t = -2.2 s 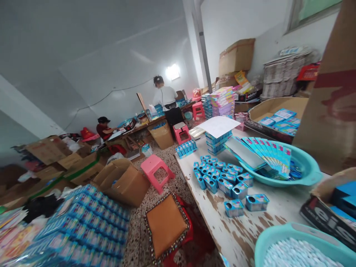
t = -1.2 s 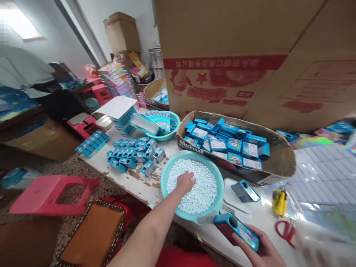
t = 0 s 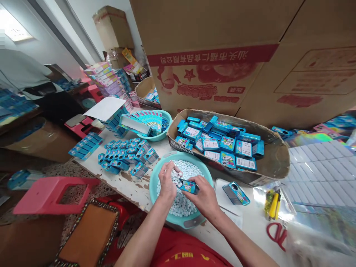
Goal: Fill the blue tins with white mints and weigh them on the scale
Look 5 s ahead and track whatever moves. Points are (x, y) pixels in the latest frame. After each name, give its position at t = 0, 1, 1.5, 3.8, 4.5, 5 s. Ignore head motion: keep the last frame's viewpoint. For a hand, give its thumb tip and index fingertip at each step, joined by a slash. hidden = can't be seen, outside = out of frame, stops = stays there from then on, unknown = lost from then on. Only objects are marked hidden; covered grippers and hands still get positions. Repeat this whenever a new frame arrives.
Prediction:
blue mint tin: (188, 186) (184, 191) (220, 204) hidden (225, 240) (225, 240)
blue mint tin: (236, 194) (236, 194) (236, 194) (205, 190) (237, 194) (237, 194)
left hand: (173, 162)/(174, 169) (173, 165)/(174, 175) (180, 177)/(178, 178) (193, 177)/(190, 178) (178, 194)/(179, 188) (183, 188)/(185, 185)
right hand: (185, 191)/(187, 183) (184, 197)/(186, 188) (221, 211)/(224, 199) (201, 192)/(203, 183) (240, 199)/(246, 193) (258, 222)/(258, 221)

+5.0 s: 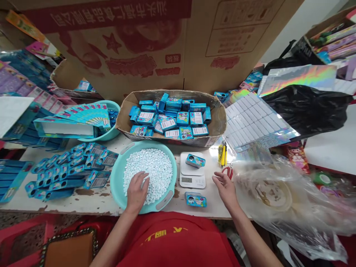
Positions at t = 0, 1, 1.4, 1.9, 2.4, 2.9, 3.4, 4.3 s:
blue mint tin: (196, 200) (196, 200) (196, 200) (196, 200) (196, 200) (197, 201) (195, 166) (194, 166)
blue mint tin: (195, 161) (195, 161) (194, 160) (165, 169) (159, 176) (101, 193) (98, 196) (98, 196)
left hand: (148, 178)/(150, 174) (153, 179)/(155, 178) (153, 171)/(153, 172) (152, 167)/(159, 167) (154, 180)/(158, 168) (97, 195)/(88, 193) (153, 184)/(155, 182) (146, 163)/(146, 169)
right hand: (213, 176)/(215, 174) (210, 179)/(212, 176) (190, 163)/(195, 156) (163, 173)/(164, 165) (158, 181)/(162, 166) (196, 206)/(195, 198) (192, 169)/(198, 161) (203, 171)/(206, 164)

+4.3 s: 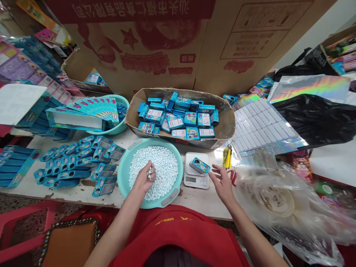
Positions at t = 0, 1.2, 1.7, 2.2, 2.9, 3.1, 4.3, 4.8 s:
blue mint tin: (200, 166) (169, 173) (168, 174) (128, 176) (82, 179) stops
blue mint tin: hidden hidden hidden (175, 124) (178, 123) (184, 129) (174, 171) (172, 171)
left hand: (153, 159)/(153, 165) (150, 150)/(154, 161) (159, 179)/(162, 165) unknown
right hand: (209, 172)/(212, 165) (166, 177)/(168, 169) (166, 177)/(168, 166) (174, 128)/(178, 120) (177, 131)/(176, 122) (187, 126)/(181, 128) (184, 151)/(161, 160) (170, 174)/(170, 165)

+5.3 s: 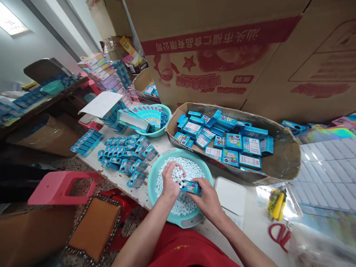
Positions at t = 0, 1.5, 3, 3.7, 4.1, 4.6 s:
left hand: (176, 162)/(177, 166) (178, 162)/(179, 166) (179, 175)/(177, 180) (173, 161)/(174, 166) (174, 160)/(176, 168) (179, 159)/(180, 169)

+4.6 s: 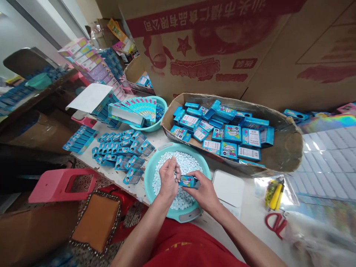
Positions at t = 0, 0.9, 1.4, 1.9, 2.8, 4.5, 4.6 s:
blue mint tin: (188, 181) (229, 190) stops
blue mint tin: hidden hidden (228, 129) (197, 172) (186, 183) (203, 169) (200, 168)
left hand: (174, 156)/(175, 167) (185, 170)/(179, 166) (178, 172)/(178, 173) unknown
right hand: (185, 186)/(187, 178) (237, 150)/(245, 144) (225, 135)/(229, 125) (192, 176)/(197, 168) (181, 184)/(183, 174) (198, 175)/(203, 163) (196, 174)/(200, 163)

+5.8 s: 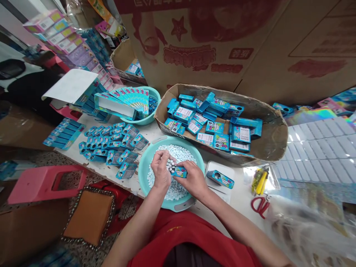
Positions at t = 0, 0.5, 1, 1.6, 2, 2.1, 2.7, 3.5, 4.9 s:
blue mint tin: (220, 179) (220, 179) (222, 178) (195, 169) (189, 181) (188, 182) (196, 186) (229, 187) (249, 191)
blue mint tin: (178, 171) (179, 170) (264, 185) (225, 174) (221, 173) (221, 173) (221, 173) (221, 173) (228, 165)
left hand: (168, 151)/(168, 156) (166, 148)/(166, 154) (207, 174)/(212, 166) (193, 173)/(190, 161) (166, 157)/(179, 159) (169, 155)/(179, 160) (181, 162)/(183, 165) (184, 163)/(185, 164) (219, 170)/(220, 168)
right hand: (176, 177)/(176, 168) (177, 174)/(178, 166) (256, 183)/(267, 177) (221, 176)/(229, 166) (189, 185)/(193, 176) (188, 186)/(193, 177) (196, 189)/(199, 181) (226, 193)/(227, 181) (242, 193)/(247, 189)

